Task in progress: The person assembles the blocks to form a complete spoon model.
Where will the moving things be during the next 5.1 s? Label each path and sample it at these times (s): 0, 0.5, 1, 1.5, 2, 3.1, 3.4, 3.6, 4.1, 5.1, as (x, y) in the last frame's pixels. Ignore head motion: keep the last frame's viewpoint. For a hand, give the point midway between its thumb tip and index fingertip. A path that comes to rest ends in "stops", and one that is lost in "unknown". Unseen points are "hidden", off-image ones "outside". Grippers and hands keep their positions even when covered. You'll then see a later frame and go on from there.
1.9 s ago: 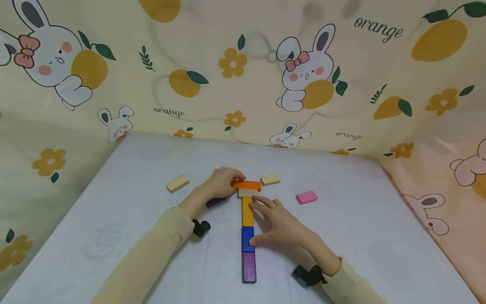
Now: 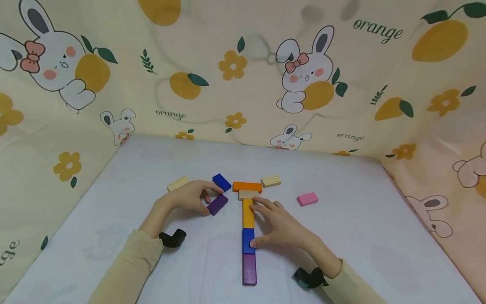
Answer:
dark purple block: (218, 204) (219, 206) (218, 201) (225, 171) (233, 166) (233, 174) stops
left hand: (221, 204) (222, 205) (222, 201) (229, 172) (237, 166) (238, 173) (238, 173) (239, 173) (238, 173) (253, 213)

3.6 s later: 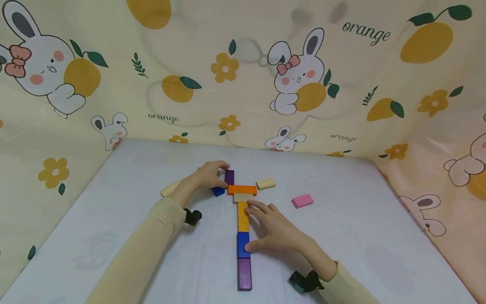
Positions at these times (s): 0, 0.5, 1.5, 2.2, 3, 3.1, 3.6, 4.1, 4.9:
striped light wooden block: (266, 183) (266, 183) (266, 183) (266, 183) (266, 183) (266, 183) (266, 183) (264, 181) (259, 176)
left hand: (234, 176) (233, 175) (248, 216) stops

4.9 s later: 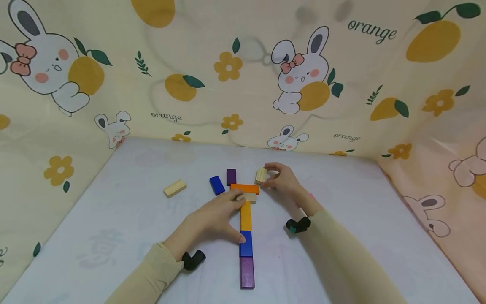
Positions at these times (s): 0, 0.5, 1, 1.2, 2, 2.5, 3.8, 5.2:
right hand: (267, 175) (264, 178) (263, 178) (263, 178) (279, 187) (308, 194) (313, 199) (314, 196)

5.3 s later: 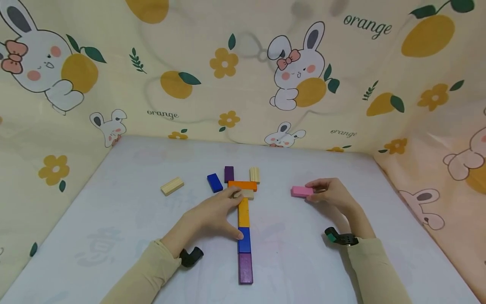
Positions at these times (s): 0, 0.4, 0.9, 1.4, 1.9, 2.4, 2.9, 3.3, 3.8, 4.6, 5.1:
pink block: (302, 192) (292, 179) (271, 168) (252, 172) (246, 175) (244, 176) stops
right hand: (310, 191) (301, 180) (279, 169) (259, 173) (254, 176) stops

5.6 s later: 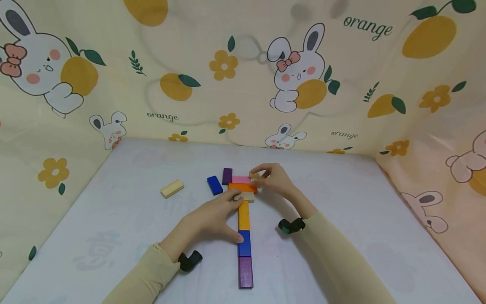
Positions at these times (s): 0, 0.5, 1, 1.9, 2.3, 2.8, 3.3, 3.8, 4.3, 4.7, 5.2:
plain light wooden block: (172, 188) (172, 188) (172, 188) (172, 188) (173, 188) (172, 187) (172, 187) (173, 187) (185, 179) (225, 169) (238, 164)
left hand: (250, 218) (250, 218) (249, 218) (225, 191) (179, 184) (175, 191) (174, 191) (175, 190) (188, 180) (227, 171) (240, 166)
right hand: (256, 178) (260, 192) (251, 207) stops

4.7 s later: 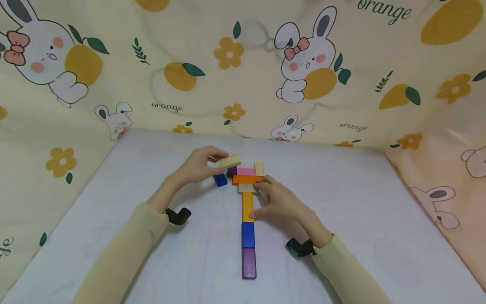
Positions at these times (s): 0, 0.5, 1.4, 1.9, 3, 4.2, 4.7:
plain light wooden block: (229, 161) (243, 157) (246, 164) stops
left hand: (232, 164) (245, 158) (249, 161) (248, 162) (220, 165) (223, 176) (222, 177)

